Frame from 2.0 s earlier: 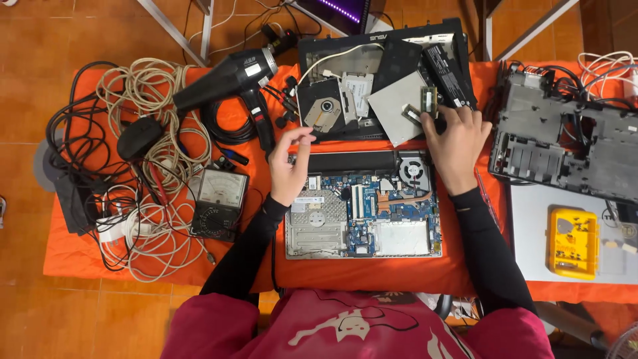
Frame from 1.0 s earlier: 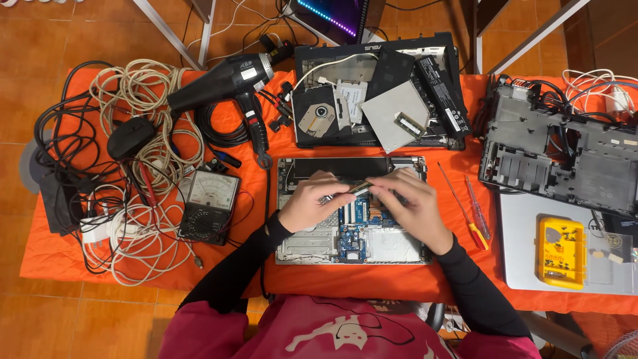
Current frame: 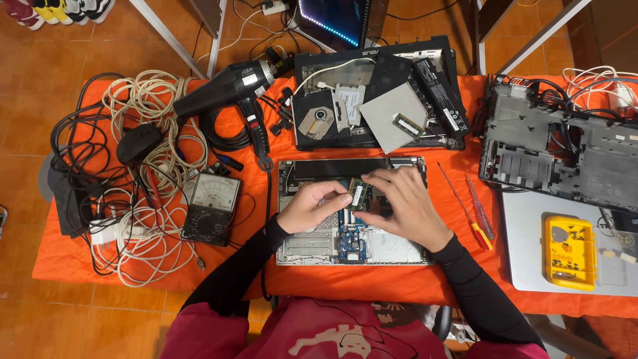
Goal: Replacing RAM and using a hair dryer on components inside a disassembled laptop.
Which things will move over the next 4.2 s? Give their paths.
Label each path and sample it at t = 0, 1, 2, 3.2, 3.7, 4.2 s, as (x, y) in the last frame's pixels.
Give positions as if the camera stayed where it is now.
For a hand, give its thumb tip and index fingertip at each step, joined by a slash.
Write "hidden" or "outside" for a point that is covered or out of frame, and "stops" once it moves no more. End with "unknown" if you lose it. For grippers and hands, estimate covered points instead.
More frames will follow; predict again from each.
left hand: (348, 200)/(349, 201) (351, 222)/(354, 176) (351, 210)/(349, 182) (345, 199)/(347, 195) (343, 196)/(348, 194) (346, 201)/(350, 196)

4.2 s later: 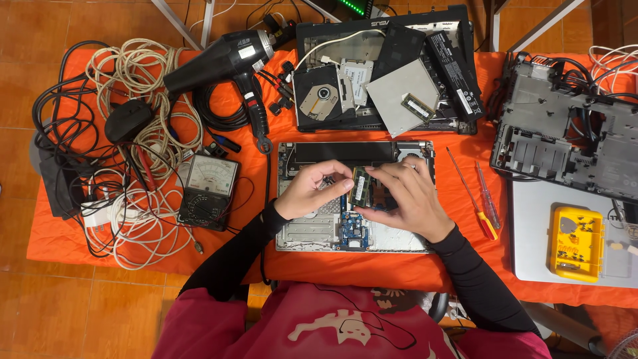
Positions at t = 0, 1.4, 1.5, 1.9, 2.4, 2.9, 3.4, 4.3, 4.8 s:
green RAM stick with white label: (361, 187) (388, 179) (390, 178) (372, 193) stops
left hand: (349, 186)/(353, 181) (355, 219)/(357, 165) (354, 220)/(355, 169) (354, 218)/(358, 169) (352, 218)/(361, 175) (351, 218)/(361, 176) (350, 219)/(361, 179) (364, 221)/(366, 180) (369, 221)/(366, 180)
right hand: (358, 210)/(370, 170) (389, 205)/(397, 162) (391, 200)/(400, 161) (374, 213)/(379, 176) (370, 217)/(374, 180) (370, 215)/(374, 179) (369, 219)/(373, 180) (377, 210)/(380, 182) (378, 211)/(378, 185)

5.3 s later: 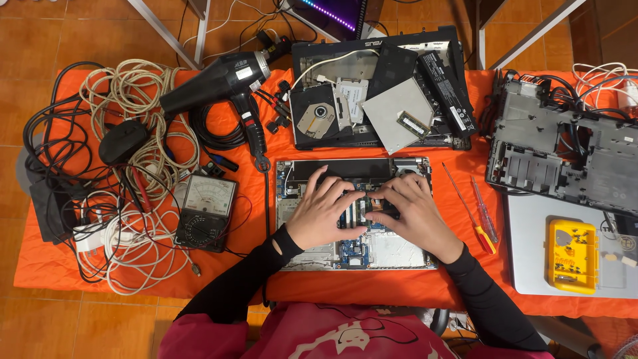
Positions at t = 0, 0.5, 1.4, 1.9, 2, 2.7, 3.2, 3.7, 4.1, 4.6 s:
green RAM stick with white label: (413, 125) (413, 125) (413, 125) (413, 125) (413, 125) (413, 125) (411, 129) (414, 134) (361, 197) (356, 195)
left hand: (364, 233)/(360, 195) (364, 233)/(360, 195) (365, 231)/(359, 193) (351, 238)/(356, 188) (348, 238)/(356, 189) (350, 230)/(355, 191) (353, 230)/(354, 191) (353, 224)/(354, 194) (349, 206)/(353, 187) (344, 198)/(348, 180)
right hand: (369, 220)/(372, 196) (369, 220)/(372, 198) (371, 231)/(369, 193) (372, 232)/(369, 194) (372, 233)/(369, 194) (376, 228)/(372, 192) (416, 143)/(424, 133) (418, 141)/(424, 137) (365, 208)/(363, 182) (358, 221)/(366, 177)

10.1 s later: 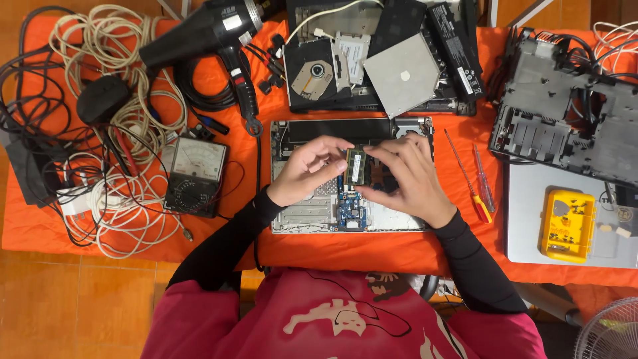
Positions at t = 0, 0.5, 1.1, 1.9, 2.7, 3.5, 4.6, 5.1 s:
green RAM stick with white label: (357, 168) (356, 170) (356, 173) (356, 174) (356, 175) (357, 177) (373, 180) (373, 183)
left hand: (342, 167)/(351, 149) (341, 166)/(349, 151) (343, 169)/(351, 151) (342, 168)/(346, 163) (342, 168)/(345, 169) (345, 169)/(347, 169) (352, 209)/(352, 162) (350, 208)/(349, 167)
right hand: (358, 190)/(370, 151) (357, 194)/(368, 153) (358, 197)/(368, 155) (357, 197)/(370, 156) (357, 197)/(369, 158) (357, 202)/(370, 159) (375, 203)/(379, 162) (376, 205)/(380, 165)

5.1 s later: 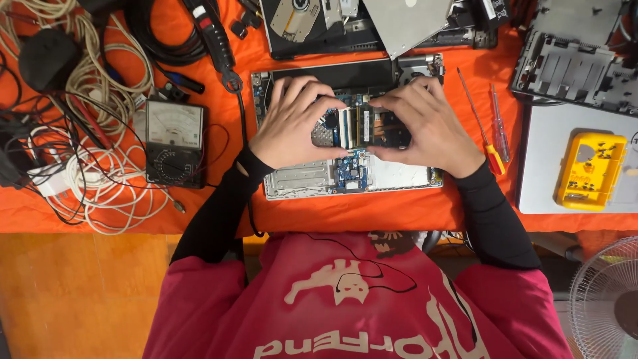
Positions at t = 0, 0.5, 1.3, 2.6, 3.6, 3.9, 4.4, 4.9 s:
green RAM stick with white label: (367, 126) (358, 128) stops
right hand: (371, 151)/(376, 103) (362, 151)/(366, 106) (358, 156)/(360, 114) (357, 159)/(359, 112) (358, 135)/(364, 126) (357, 137)/(364, 128) (365, 146)/(370, 115) (363, 151)/(368, 114)

